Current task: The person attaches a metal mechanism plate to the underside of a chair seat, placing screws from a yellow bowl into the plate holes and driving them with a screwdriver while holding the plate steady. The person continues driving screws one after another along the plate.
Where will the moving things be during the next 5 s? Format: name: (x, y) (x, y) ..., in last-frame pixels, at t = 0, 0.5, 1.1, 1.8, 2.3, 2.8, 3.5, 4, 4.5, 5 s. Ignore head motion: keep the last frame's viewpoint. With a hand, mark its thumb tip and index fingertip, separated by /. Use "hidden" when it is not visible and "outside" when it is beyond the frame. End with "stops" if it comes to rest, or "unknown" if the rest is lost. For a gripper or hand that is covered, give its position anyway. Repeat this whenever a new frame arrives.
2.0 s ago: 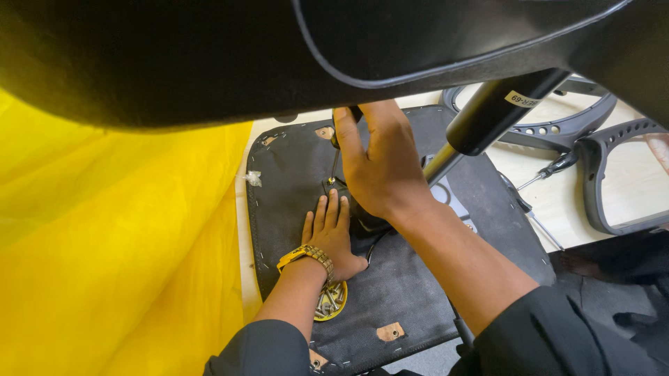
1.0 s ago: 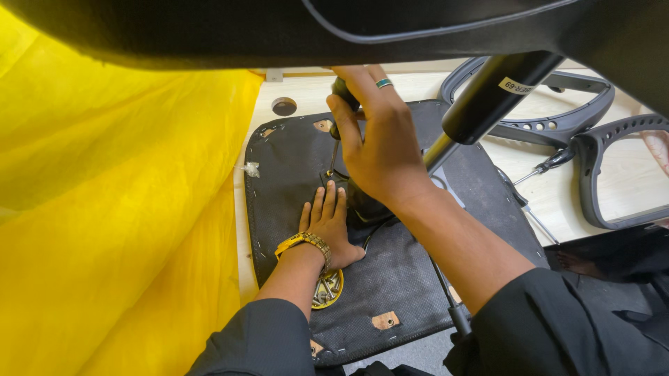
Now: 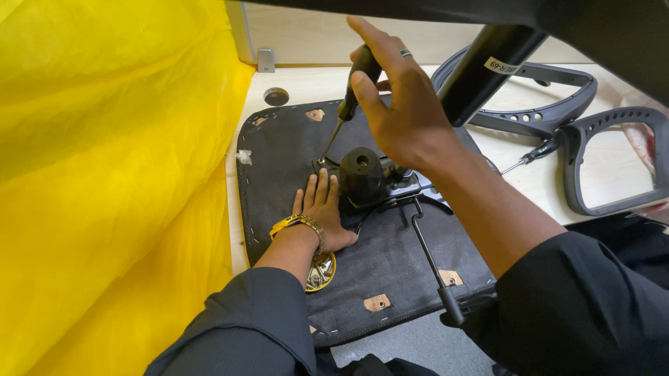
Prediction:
black-handled flathead screwdriver: (346, 111) (337, 109) (326, 107) (328, 107) (331, 108) (335, 109) (337, 102) (330, 105) (331, 105) (334, 82)
small metal screw: (321, 161) (319, 157) (320, 153) (319, 152) (320, 154) (319, 154) (319, 152) (318, 149) stops
right hand: (356, 76)/(351, 15) (338, 78)/(331, 22) (321, 86)/(313, 51) (328, 70)/(317, 41) (329, 74)/(316, 46) (331, 81)/(323, 48) (341, 65)/(344, 58) (327, 75)/(332, 70) (327, 80)/(334, 76) (326, 83)/(334, 71)

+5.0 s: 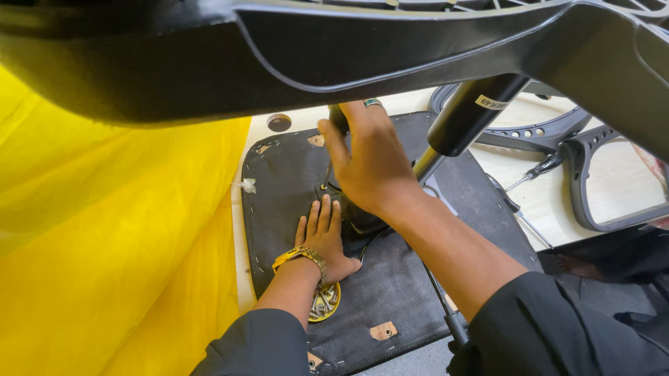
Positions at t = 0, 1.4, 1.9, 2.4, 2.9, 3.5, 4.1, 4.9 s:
black-handled flathead screwdriver: (334, 125) (341, 140) (338, 142) (334, 148) (333, 150) (326, 144) (327, 141) (334, 142)
right hand: (327, 126)/(334, 115) (342, 113)/(343, 120) (339, 118)/(342, 122) (329, 129)/(335, 128) (334, 132)/(339, 132) (326, 120)/(329, 129) (330, 118)/(332, 114) (331, 112)/(334, 114)

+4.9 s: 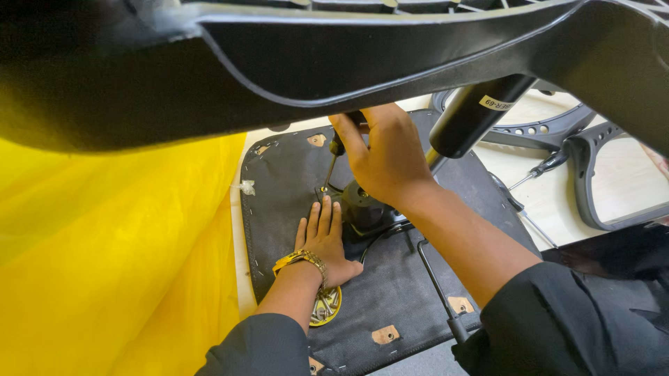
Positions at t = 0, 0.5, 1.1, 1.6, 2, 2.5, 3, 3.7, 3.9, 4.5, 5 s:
right hand: (334, 115)/(337, 116) (342, 119)/(348, 112) (323, 134)/(330, 122) (341, 117)/(341, 113) (342, 117)/(342, 119) (347, 122)/(349, 119) (332, 119)/(336, 118) (340, 114)/(341, 114) (337, 118)/(338, 119) (345, 125)/(351, 115) (329, 124)/(336, 116)

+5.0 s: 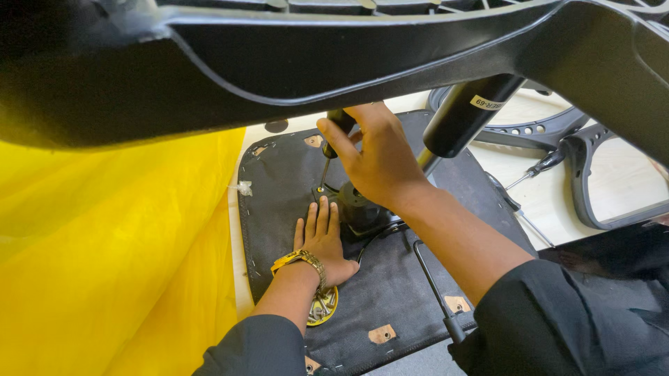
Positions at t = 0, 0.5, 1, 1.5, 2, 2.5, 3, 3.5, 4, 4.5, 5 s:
black-handled flathead screwdriver: (330, 148) (326, 144) (324, 142) (327, 141) (338, 137) (330, 140) (322, 145) (326, 146) (336, 153) (350, 148) (345, 145)
right hand: (324, 125)/(331, 116) (320, 123)/(325, 121) (321, 123)/(323, 116) (324, 116)/(328, 115) (347, 114)/(348, 113) (335, 119)/(335, 117) (321, 127)/(320, 122) (321, 126)/(325, 119) (338, 133)/(336, 107) (359, 123)/(351, 91) (350, 117)/(343, 79)

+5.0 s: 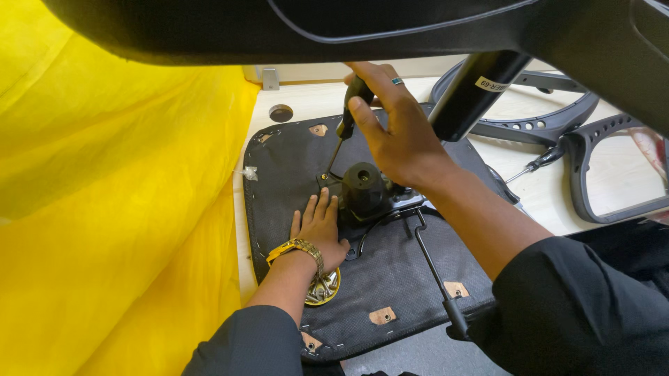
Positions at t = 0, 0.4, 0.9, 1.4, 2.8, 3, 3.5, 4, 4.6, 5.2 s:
black-handled flathead screwdriver: (346, 127) (339, 130) (341, 125) (336, 123) (331, 124) (330, 126) (329, 123) (333, 122) stops
left hand: (345, 242)/(333, 195) (340, 213)/(312, 177) (339, 218)/(319, 178) stops
right hand: (351, 99)/(345, 61) (341, 106)/(338, 89) (349, 99)/(348, 94) (338, 98)/(335, 100) (337, 100)/(337, 97) (323, 105)/(329, 99) (330, 101)/(332, 89) (338, 98)/(338, 89) (341, 90)/(338, 84) (336, 90)/(336, 85)

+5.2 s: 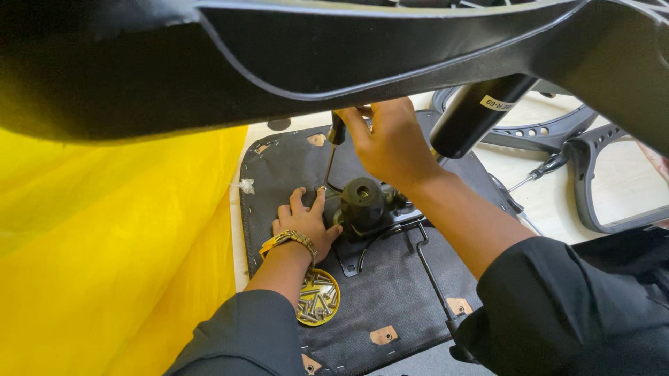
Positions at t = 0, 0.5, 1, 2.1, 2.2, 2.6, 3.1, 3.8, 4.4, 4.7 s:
black-handled flathead screwdriver: (337, 134) (334, 140) (330, 143) (347, 150) (351, 152) (386, 156) (391, 196) (416, 219) (421, 228) (434, 248)
left hand: (339, 231)/(320, 189) (339, 231)/(320, 189) (339, 231)/(320, 189) (339, 231)/(318, 188) (339, 231)/(317, 188) (334, 229)/(319, 198) (330, 255)/(325, 235) (317, 282)/(328, 265) (323, 271)/(324, 272) (320, 267)/(322, 267)
right hand: (336, 107)/(335, 101) (336, 118)/(337, 104) (332, 121)/(325, 110) (353, 128)/(349, 107) (355, 130)/(355, 108) (397, 146)/(407, 117) (461, 161)/(461, 141) (461, 206)/(453, 207) (455, 194)/(447, 198) (458, 200)/(446, 198)

